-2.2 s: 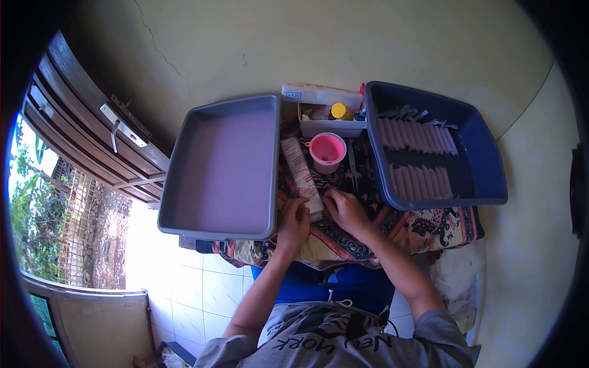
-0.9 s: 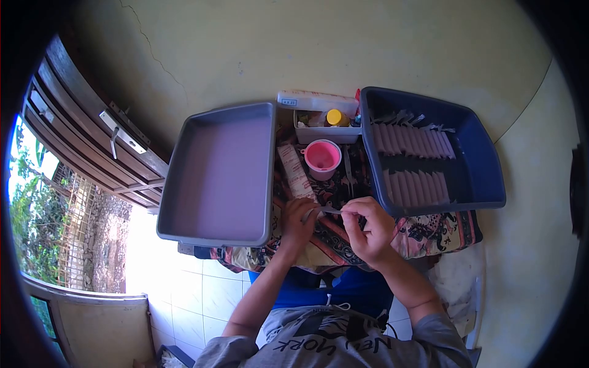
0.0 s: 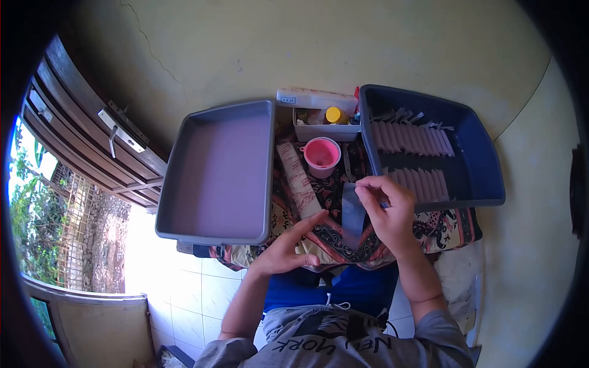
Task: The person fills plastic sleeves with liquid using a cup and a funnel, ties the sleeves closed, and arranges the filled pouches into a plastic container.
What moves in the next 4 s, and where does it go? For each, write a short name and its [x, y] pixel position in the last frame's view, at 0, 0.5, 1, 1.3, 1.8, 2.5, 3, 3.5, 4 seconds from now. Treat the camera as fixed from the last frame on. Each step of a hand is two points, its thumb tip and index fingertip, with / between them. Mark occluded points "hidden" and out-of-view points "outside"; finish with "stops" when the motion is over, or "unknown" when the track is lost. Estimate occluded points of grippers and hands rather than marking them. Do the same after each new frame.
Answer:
clear plastic sleeve: [352, 213] [323, 220] [319, 219] [319, 220] [321, 216] [324, 220] [319, 226] [316, 222] [310, 218]
pink funnel: [321, 152] [321, 152] [320, 151] [319, 152] [333, 146] [345, 172] [331, 179] [310, 179] [303, 179]
translucent plastic cup: [321, 170] [321, 170] [321, 170] [321, 170] [321, 170] [321, 170] [321, 170] [321, 170] [316, 147]
left hand: [325, 262]/[326, 214] [313, 208]/[317, 206] [311, 210]/[314, 209] [313, 210]/[313, 209] [316, 206]/[315, 204] [323, 205]/[321, 202] [323, 206]/[323, 194] [318, 201]/[317, 192] [310, 201]/[310, 192]
right hand: [360, 187]/[361, 183] [323, 197]/[322, 192] [321, 169]/[322, 162] [322, 161]/[323, 156] [341, 162]/[342, 158] [362, 184]/[359, 180] [345, 197]/[343, 191] [346, 172]/[344, 164] [333, 156]/[334, 169]

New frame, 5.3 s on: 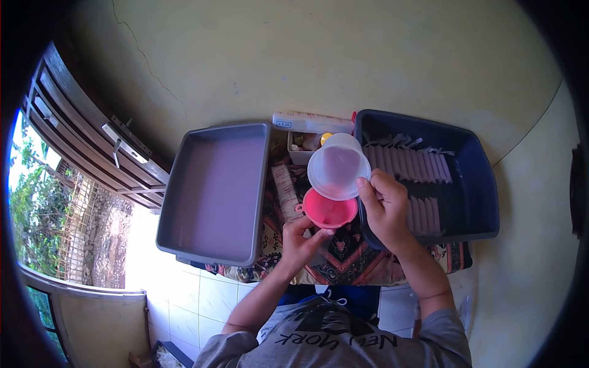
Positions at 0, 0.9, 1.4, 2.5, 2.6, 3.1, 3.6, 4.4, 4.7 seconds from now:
clear plastic sleeve: [324, 248] [301, 240] [297, 237] [300, 237] [301, 237] [299, 237] [294, 239] [289, 239] [298, 240]
pink funnel: [329, 209] [305, 201] [300, 198] [304, 195] [304, 195] [302, 194] [290, 192] [280, 191] [304, 202]
translucent plastic cup: [339, 167] [293, 168] [286, 165] [301, 155] [300, 152] [302, 149] [344, 167] [320, 192] [316, 193]
left hand: [333, 229]/[330, 219] [309, 221]/[308, 208] [305, 221]/[303, 206] [309, 217]/[307, 200] [309, 218]/[307, 202] [307, 218]/[306, 203] [300, 221]/[298, 207] [287, 217]/[287, 207] [302, 227]/[302, 214]
right hand: [359, 181]/[373, 195] [331, 180]/[342, 191] [326, 177]/[339, 190] [330, 177]/[347, 190] [329, 179]/[346, 191] [321, 189]/[341, 196] [354, 188]/[350, 204] [328, 197]/[328, 212] [324, 234]/[333, 223]

